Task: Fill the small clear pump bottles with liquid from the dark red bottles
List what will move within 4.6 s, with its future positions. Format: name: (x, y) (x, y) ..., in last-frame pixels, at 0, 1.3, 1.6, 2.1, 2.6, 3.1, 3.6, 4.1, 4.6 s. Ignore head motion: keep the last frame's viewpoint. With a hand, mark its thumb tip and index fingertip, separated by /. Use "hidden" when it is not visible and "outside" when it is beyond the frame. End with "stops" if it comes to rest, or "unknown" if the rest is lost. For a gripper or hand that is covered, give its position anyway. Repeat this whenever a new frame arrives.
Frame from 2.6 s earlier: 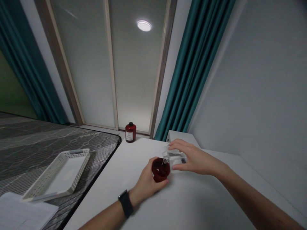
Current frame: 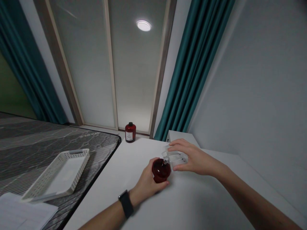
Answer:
small clear square bottle: (176, 158) (175, 156) (176, 154) (178, 160) (175, 153) (171, 145) (166, 142) (161, 137) (161, 137)
uncapped dark red bottle: (161, 171) (160, 170) (160, 170) (161, 172) (162, 174) (162, 174) (162, 174) (162, 173) (167, 164)
left hand: (166, 182)/(161, 160) (166, 182)/(160, 159) (166, 180)/(160, 159) (167, 181)/(161, 160) (159, 167)/(158, 155) (160, 146)/(161, 141) (163, 143)/(163, 133) (159, 139)/(157, 131) (159, 138)/(157, 130)
right hand: (172, 171)/(166, 153) (173, 164)/(171, 148) (177, 159)/(179, 145) (179, 161)/(184, 151) unknown

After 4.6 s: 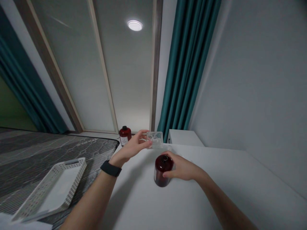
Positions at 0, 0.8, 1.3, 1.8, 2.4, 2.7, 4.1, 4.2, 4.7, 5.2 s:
small clear square bottle: (155, 140) (163, 142) (165, 144) stops
left hand: (152, 142)/(150, 133) (162, 145)/(159, 134) (163, 149)/(161, 135) (163, 149)/(161, 135) (162, 151)/(162, 133) (162, 152)/(162, 133) stops
right hand: (165, 177)/(159, 159) (168, 146)/(169, 138) (170, 149)/(169, 136) (170, 149)/(169, 136) (168, 153)/(169, 138) (168, 153)/(169, 138) (171, 153)/(169, 137) stops

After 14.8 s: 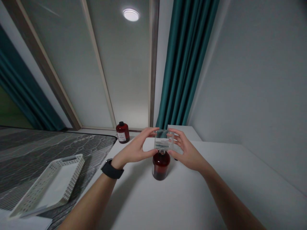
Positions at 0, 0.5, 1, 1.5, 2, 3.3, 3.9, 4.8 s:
small clear square bottle: (164, 140) (164, 141) (165, 142) (165, 142) (165, 142) (164, 138) (154, 145) (143, 167)
left hand: (158, 151)/(160, 128) (158, 152)/(162, 131) (157, 154)/(162, 134) (158, 156)/(163, 135) (158, 154)/(162, 133) (158, 141)/(158, 130) (152, 153)/(150, 133) (141, 169)/(141, 155)
right hand: (167, 151)/(169, 131) (168, 153)/(169, 131) (169, 154)/(167, 136) (170, 155)/(168, 137) (169, 154)/(167, 135) (168, 149)/(171, 126) (173, 144)/(170, 129) (165, 171)/(168, 155)

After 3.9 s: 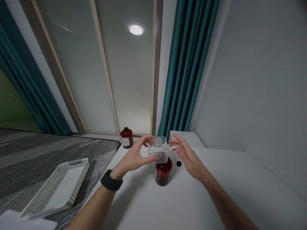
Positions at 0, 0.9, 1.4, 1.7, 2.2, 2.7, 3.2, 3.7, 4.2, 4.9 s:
small clear square bottle: (158, 149) (147, 170) (146, 169) (147, 169) (148, 168) (146, 169) (146, 176) (155, 188) (160, 193) (159, 192)
uncapped dark red bottle: (163, 171) (162, 169) (161, 164) stops
white pump head with tube: hidden (192, 164) (192, 164) (192, 164) (192, 163) (197, 162) (186, 174) (174, 184) (167, 187) (167, 186)
left hand: (156, 157)/(154, 139) (145, 173)/(144, 159) (144, 172)/(144, 158) (144, 172)/(144, 158) (145, 171)/(143, 157) (145, 173)/(145, 157) (148, 185)/(149, 162) (158, 201)/(158, 175) (160, 208)/(160, 181) (161, 206)/(160, 182)
right hand: (175, 149)/(172, 135) (168, 175)/(171, 160) (170, 172)/(170, 159) (191, 163)/(189, 158) (192, 166)/(192, 162) (194, 161)/(195, 159) (188, 174)/(188, 165) (178, 186)/(175, 174) (171, 190)/(165, 176) (170, 193)/(166, 170)

